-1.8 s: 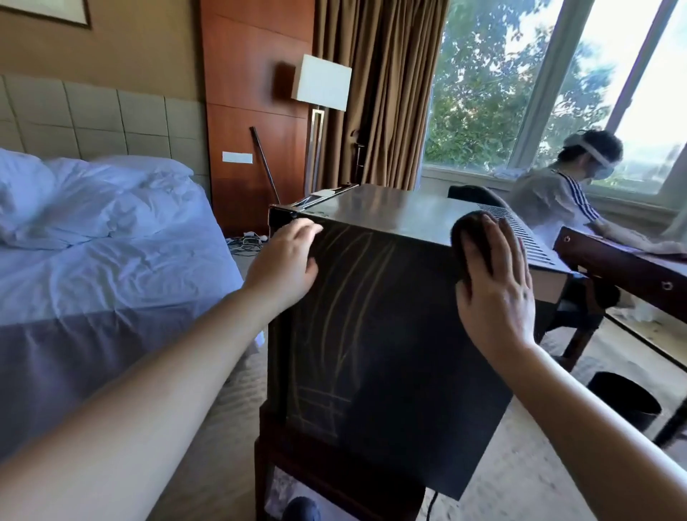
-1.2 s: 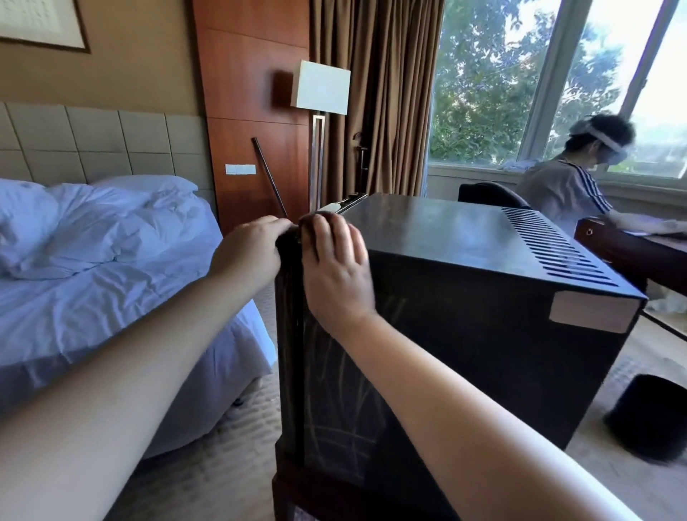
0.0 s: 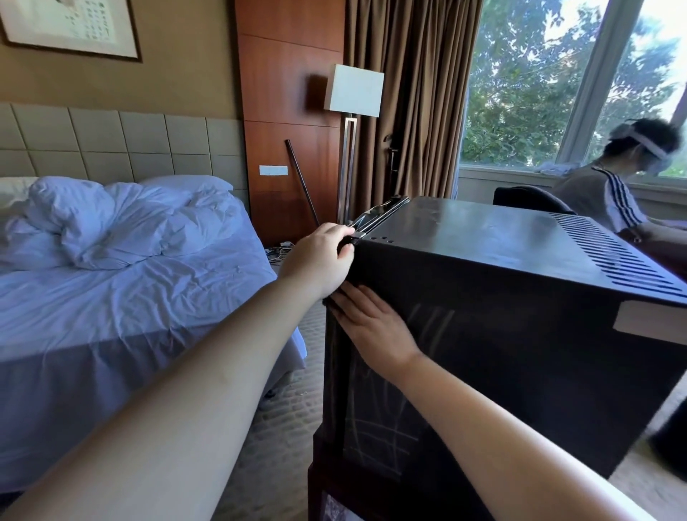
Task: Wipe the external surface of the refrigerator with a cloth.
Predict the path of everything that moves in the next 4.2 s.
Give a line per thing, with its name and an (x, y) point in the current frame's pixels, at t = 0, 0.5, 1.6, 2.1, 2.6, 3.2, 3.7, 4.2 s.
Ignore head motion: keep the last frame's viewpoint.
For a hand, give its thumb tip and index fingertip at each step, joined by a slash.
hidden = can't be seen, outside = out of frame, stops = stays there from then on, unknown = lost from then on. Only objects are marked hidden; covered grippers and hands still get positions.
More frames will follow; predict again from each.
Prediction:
dark brown cloth: (334, 299) (466, 271) (449, 278) (449, 401) (507, 363) (407, 457) (384, 464) (385, 478)
left hand: (344, 238)/(352, 222) (348, 250)/(349, 231) (356, 260)/(350, 231) (321, 324)/(321, 280) (335, 463)/(332, 424) (349, 498)/(348, 479) (337, 495)/(335, 476) (336, 496)/(336, 485)
right hand: (355, 321)/(340, 302) (475, 297)/(452, 276) (453, 310)/(435, 285) (471, 426)/(445, 412) (511, 393)/(506, 359) (418, 476)/(396, 467) (397, 491)/(377, 474) (404, 511)/(379, 494)

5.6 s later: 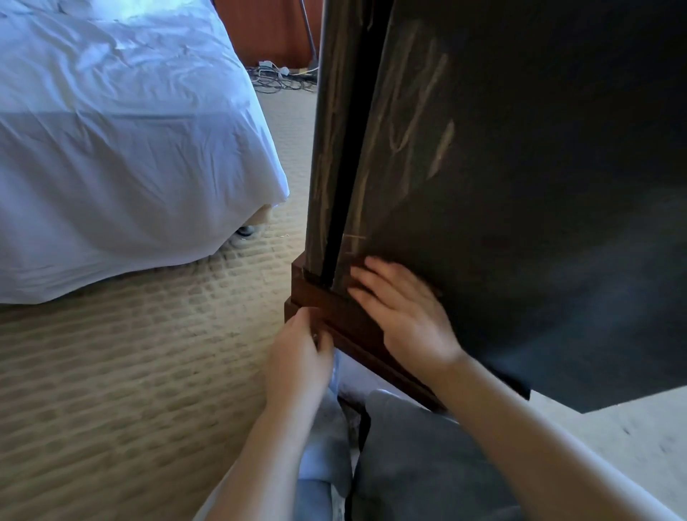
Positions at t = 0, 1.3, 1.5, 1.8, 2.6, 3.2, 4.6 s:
dark brown cloth: (376, 269) outside (339, 158) (338, 287) (367, 16) (352, 158) (307, 226)
left hand: (321, 323)/(325, 319) (281, 339)/(286, 331) (271, 335)/(275, 325) (270, 341)/(276, 333) (268, 200)/(273, 190) (174, 152)/(186, 139) (219, 230)/(234, 218)
right hand: (388, 299)/(361, 283) outside (360, 194)/(330, 170) (364, 350)/(333, 319) (404, 78)/(364, 42) (389, 222)/(361, 180) (342, 266)/(318, 242)

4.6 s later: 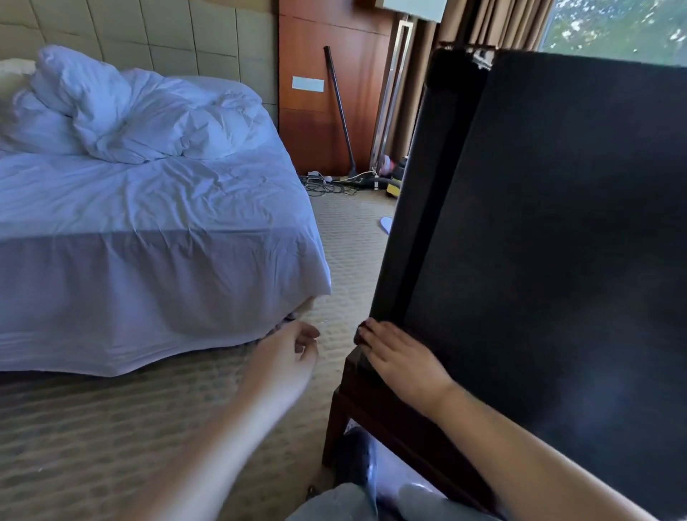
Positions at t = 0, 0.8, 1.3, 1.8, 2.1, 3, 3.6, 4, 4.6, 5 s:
dark brown cloth: (365, 333) (353, 372) (459, 346) outside outside outside outside outside outside outside
left hand: (311, 341)/(323, 333) (315, 416)/(322, 408) (360, 391)/(369, 381) (460, 264)/(472, 254) (493, 235)/(502, 223) (619, 104)/(636, 82) outside outside outside outside
right hand: (392, 369)/(373, 347) (370, 407)/(355, 384) (475, 375)/(453, 360) outside outside outside outside outside outside outside

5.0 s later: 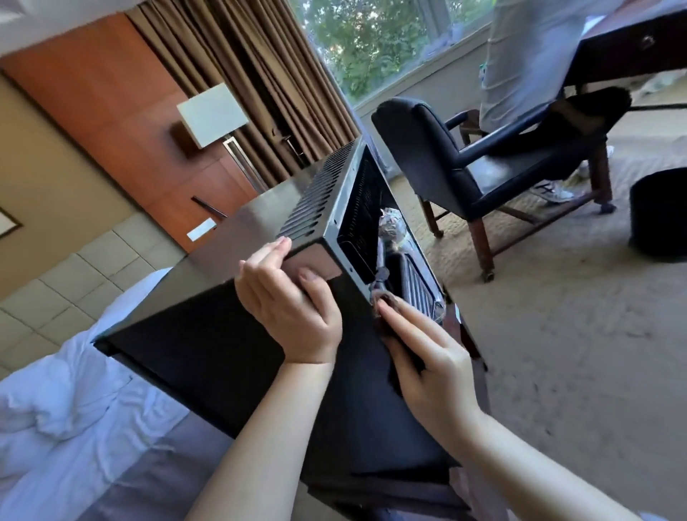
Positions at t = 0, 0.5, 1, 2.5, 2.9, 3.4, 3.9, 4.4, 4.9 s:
dark brown cloth: (383, 314) (405, 348) (417, 368) (472, 481) (498, 439) (419, 339) (311, 227) (327, 185) (321, 226)
left hand: (297, 267)/(285, 243) (296, 264)/(286, 241) (319, 316)/(288, 276) (435, 399)/(365, 361) (398, 411)/(373, 365) (296, 339)/(271, 285) (260, 203)/(273, 214) (268, 202)/(276, 223) (257, 205)/(278, 225)
right hand: (392, 328)/(383, 296) (412, 368)/(405, 335) (423, 386)/(417, 355) (480, 493)/(469, 464) (495, 438)/(486, 405) (413, 323)/(395, 283) (321, 236)/(295, 234) (328, 197)/(306, 198) (332, 226)/(296, 243)

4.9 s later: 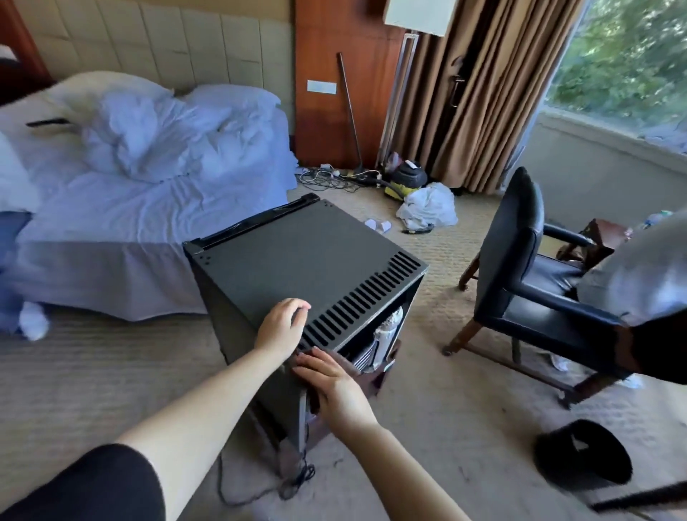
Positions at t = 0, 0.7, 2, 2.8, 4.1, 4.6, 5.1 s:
dark brown cloth: (308, 371) (374, 314) (419, 272) (430, 278) (464, 316) (438, 315) (419, 305)
left hand: (303, 310)/(307, 316) (301, 317)/(309, 314) (354, 302)/(343, 287) (386, 271)/(369, 269) (420, 330)/(415, 325) (401, 349)/(390, 341) (382, 364)/(365, 349)
right hand: (310, 379)/(292, 365) (379, 318)/(370, 311) (418, 280)/(415, 273) (428, 272)/(429, 267) (469, 308)/(464, 301) (444, 305)/(437, 301) (424, 300)/(420, 292)

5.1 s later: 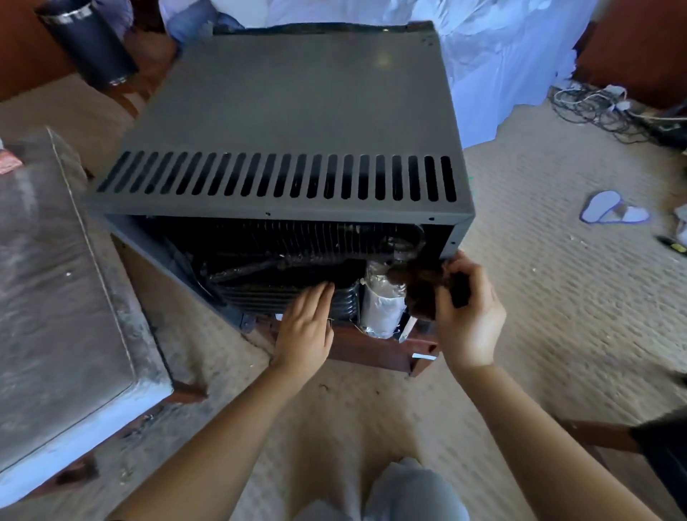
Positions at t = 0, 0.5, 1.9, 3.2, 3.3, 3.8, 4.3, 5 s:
dark brown cloth: (427, 288) (424, 284) (419, 323) (404, 331) (402, 331) (394, 343) (390, 364) (388, 369)
left hand: (328, 322)/(328, 289) (327, 290)/(330, 287) (322, 287)/(329, 284) (323, 289)/(329, 282) (323, 288)/(329, 281) (325, 294)/(329, 286) stops
right hand: (446, 288)/(449, 270) (425, 280)/(438, 265) (455, 325)/(446, 314) (428, 302)/(420, 299) (425, 305)/(418, 303) (407, 336)/(403, 327) (403, 352)/(399, 346) (405, 349)/(402, 349)

